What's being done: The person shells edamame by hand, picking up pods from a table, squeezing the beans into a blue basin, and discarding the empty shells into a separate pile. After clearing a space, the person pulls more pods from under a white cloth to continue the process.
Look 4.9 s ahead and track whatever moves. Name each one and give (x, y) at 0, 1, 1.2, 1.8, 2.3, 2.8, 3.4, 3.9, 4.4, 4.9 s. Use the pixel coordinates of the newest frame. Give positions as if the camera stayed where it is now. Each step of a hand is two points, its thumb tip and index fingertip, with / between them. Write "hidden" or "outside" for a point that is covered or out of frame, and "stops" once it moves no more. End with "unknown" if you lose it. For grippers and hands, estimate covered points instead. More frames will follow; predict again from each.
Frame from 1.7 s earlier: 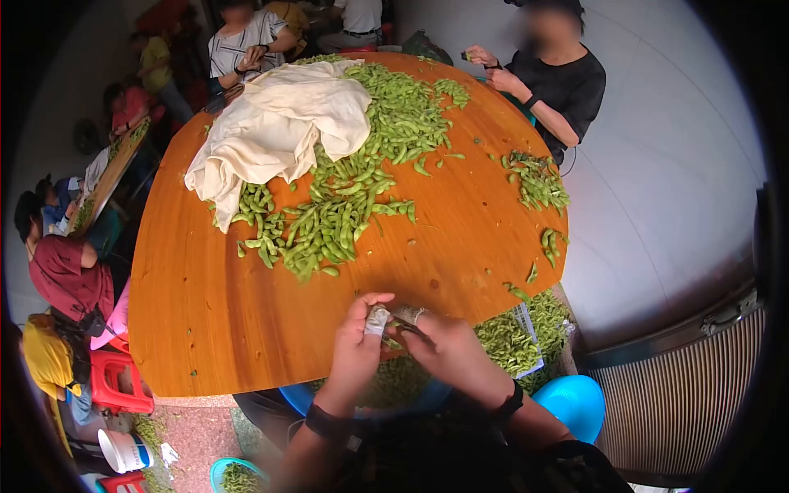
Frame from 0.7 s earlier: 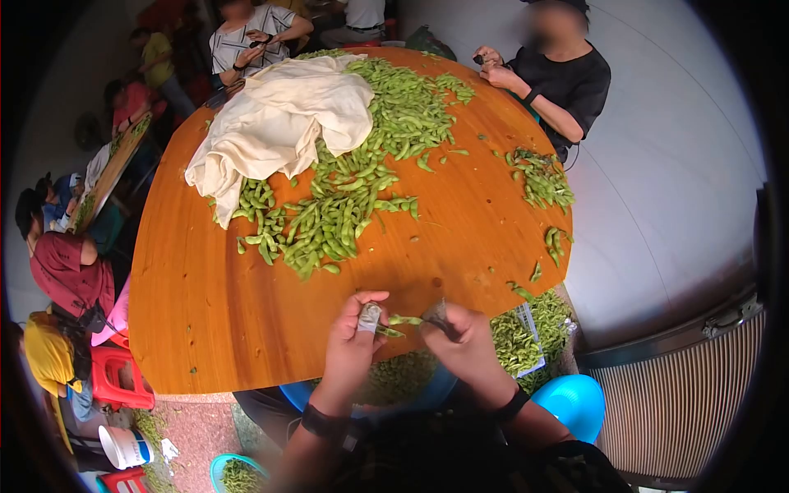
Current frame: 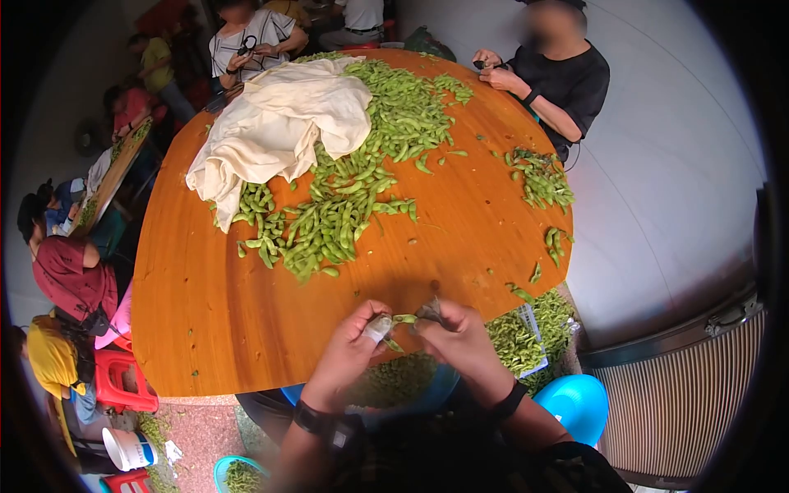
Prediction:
small knife with teal handle: (438, 319) (418, 333) (414, 332) (425, 327) (551, 331) (448, 323) (412, 335) (408, 337) (401, 337) (396, 343)
green edamame pod: hidden hidden hidden hidden hidden hidden (390, 318) (385, 322) (379, 321) (373, 329)
left hand: (387, 328)/(391, 314) (386, 339)/(391, 328) (385, 341)/(388, 329) (362, 323)/(374, 312) (325, 275)/(336, 254) (353, 291)/(362, 267) (383, 340)/(384, 313) (381, 341)/(381, 318) (375, 342)/(377, 316) (368, 352)/(370, 330)
right hand: (417, 325)/(422, 330) (403, 334)/(410, 338) (398, 340)/(408, 345) (407, 332)/(415, 328) (548, 341)/(551, 321) (446, 337)/(432, 310) (404, 337)/(406, 353) (401, 332)/(389, 335) (394, 331)/(390, 344) (388, 332)/(386, 344)

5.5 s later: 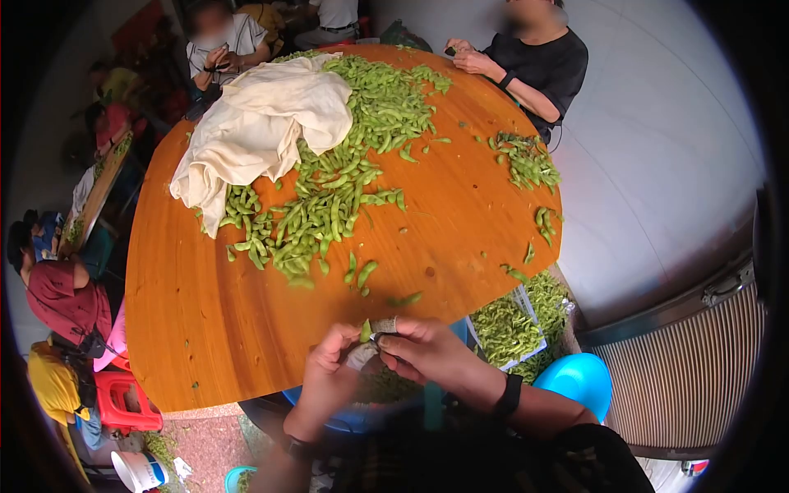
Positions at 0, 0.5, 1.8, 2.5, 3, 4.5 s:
small knife with teal handle: (390, 344) (398, 335) (398, 343) (400, 342) (402, 339) (430, 300)
green edamame pod: (366, 332) (366, 328) (379, 339) (376, 339) (377, 336) (444, 279)
green edamame pod: (366, 272) (366, 272) (366, 272) (366, 272) (366, 272) (405, 297)
left hand: (369, 351)/(368, 335) (352, 336)/(350, 321) (376, 346)/(377, 313) (378, 347)/(372, 330) (374, 351)/(375, 338) (403, 309)/(410, 284)
right hand: (382, 341)/(381, 355) (395, 337)/(387, 331) (392, 342)/(390, 352) (396, 346)/(387, 346) (397, 340)/(389, 343) (430, 300)/(422, 312)

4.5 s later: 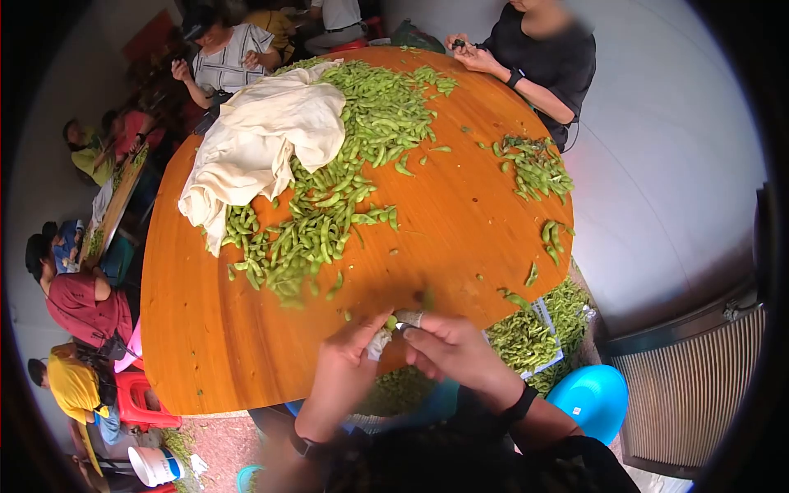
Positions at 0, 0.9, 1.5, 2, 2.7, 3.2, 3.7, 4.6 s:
small knife with teal handle: (409, 332) (393, 357) (390, 366) (389, 363) (392, 374) (468, 301) (472, 301) (396, 342)
green edamame pod: (391, 323) (372, 352) (369, 358) (376, 352) (373, 369) (449, 290) (452, 293) hidden
green edamame pod: hidden (333, 286) (333, 286) (333, 286) (333, 286) (333, 286) (333, 286) (376, 330)
left hand: (382, 339)/(390, 314) (362, 359)/(372, 338) (349, 357)/(364, 352) (364, 368)/(363, 337) (359, 380)/(363, 361) (341, 340)/(342, 320) (388, 396)/(389, 387) (364, 336)/(363, 321)
right hand: (408, 332)/(401, 344) (392, 354)/(383, 361) (385, 368)/(371, 359) (385, 368)/(378, 356) (380, 382)/(375, 370) (461, 303)/(457, 290) (465, 303)/(459, 295) (391, 347)/(383, 325)

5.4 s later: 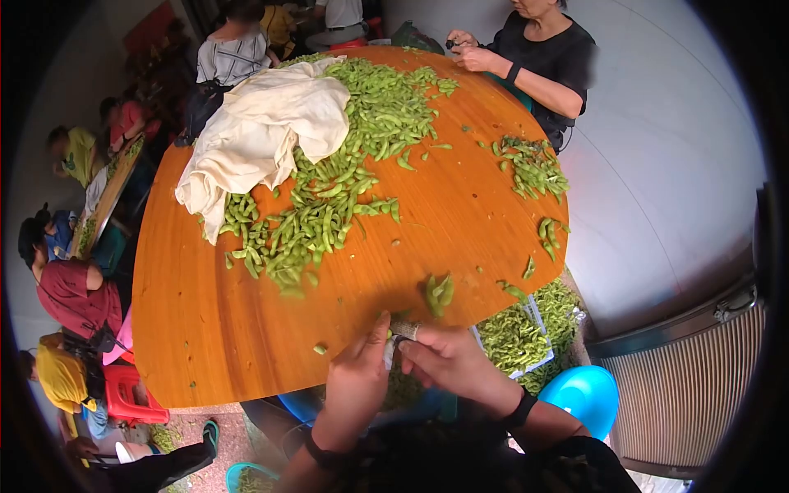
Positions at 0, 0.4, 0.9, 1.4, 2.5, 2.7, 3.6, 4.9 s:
green edamame pod: (392, 335) (386, 337) (374, 333) (378, 336) (476, 294) stops
left hand: (380, 352)/(383, 317) (376, 350)/(380, 321) (372, 346)/(377, 320) (374, 351)/(376, 326) (361, 347)/(374, 308) (366, 350)/(384, 312) (377, 351)/(385, 325) (370, 351)/(375, 329)
right hand: (405, 348)/(404, 359) (395, 350)/(394, 352) (392, 340)/(384, 345) (393, 342)/(382, 331) (391, 339)/(391, 355) (395, 340)/(394, 355) (400, 342)/(384, 345) (390, 348)/(374, 348)

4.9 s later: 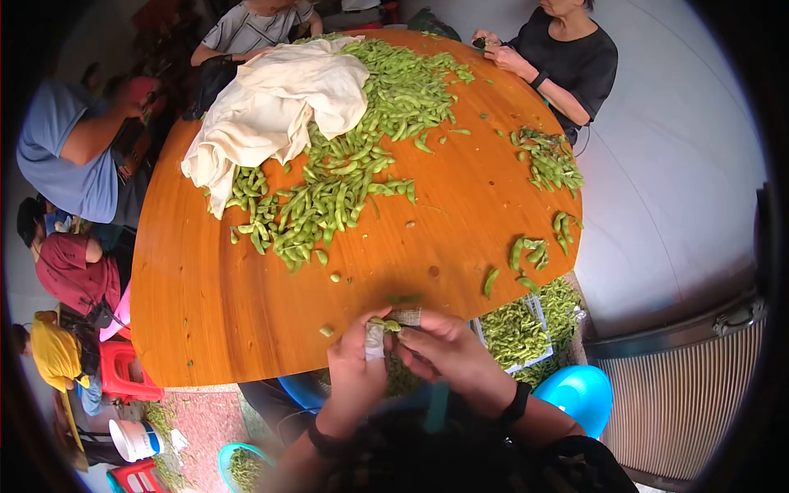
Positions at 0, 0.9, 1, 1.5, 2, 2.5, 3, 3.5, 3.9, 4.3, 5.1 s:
small knife with teal handle: (406, 332) (404, 342) (406, 338) (417, 328) (410, 333) (485, 273) (410, 307) (403, 326) (407, 330) (407, 331) (413, 315)
green edamame pod: (386, 324) (380, 327) (382, 326) (387, 324) (387, 326) (448, 270) stops
green edamame pod: hidden hidden hidden hidden hidden hidden (364, 299) (381, 321) (385, 329) (387, 326) (387, 317)
left hand: (380, 335)/(387, 313) (383, 338)/(370, 328) (383, 341)/(371, 332) (365, 336)/(372, 325) (376, 337)/(378, 304) (324, 307)/(337, 286) (359, 308)/(372, 285) (379, 330)/(386, 302) (379, 344)/(381, 314) (380, 334)/(378, 321) (375, 316)/(375, 301)
right hand: (404, 332)/(386, 332) (400, 344)/(396, 337) (401, 342)/(397, 335) (406, 331)/(395, 323) (390, 339)/(394, 328) (488, 280)/(482, 258) (414, 316)/(400, 311) (399, 331)/(391, 339) (405, 338)/(390, 331) (401, 338)/(388, 331) (408, 325)/(392, 314)

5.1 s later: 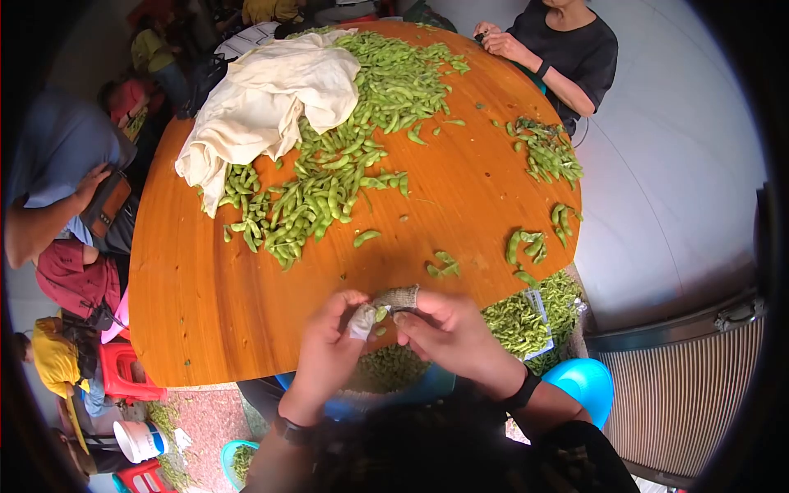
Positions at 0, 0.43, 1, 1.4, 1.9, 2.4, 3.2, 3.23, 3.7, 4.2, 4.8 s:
small knife with teal handle: (404, 313) (399, 326) (403, 334) (498, 350) (526, 364) (497, 342) (452, 356) (446, 354) (401, 357) (527, 384) (478, 374)
green edamame pod: (378, 314) (379, 324) (382, 339) (474, 351) hidden hidden hidden hidden hidden hidden hidden
blue basin of shelled beans: (372, 365) (372, 365) (372, 365) (372, 365) (372, 365) (381, 354) (369, 361) (369, 361) (369, 361) (373, 358) (349, 378)
left hand: (366, 314)/(366, 299) (370, 329)/(359, 314) (376, 351)/(376, 336) (366, 389)/(377, 383) (415, 313)/(411, 301) (437, 302)/(434, 288) (429, 375)/(437, 339) (424, 377)/(430, 340) (374, 393)/(382, 381) (332, 331)/(330, 318) (349, 368)/(349, 354)
right hand: (400, 323)/(384, 312) (385, 336)/(388, 327) (389, 348)/(392, 349) (480, 356)/(481, 359) (518, 364)/(519, 361) (491, 345)/(500, 344) (430, 358)/(434, 354) (426, 358)/(430, 355) (385, 362)/(393, 367) (518, 383)/(520, 375) (478, 386)/(465, 370)

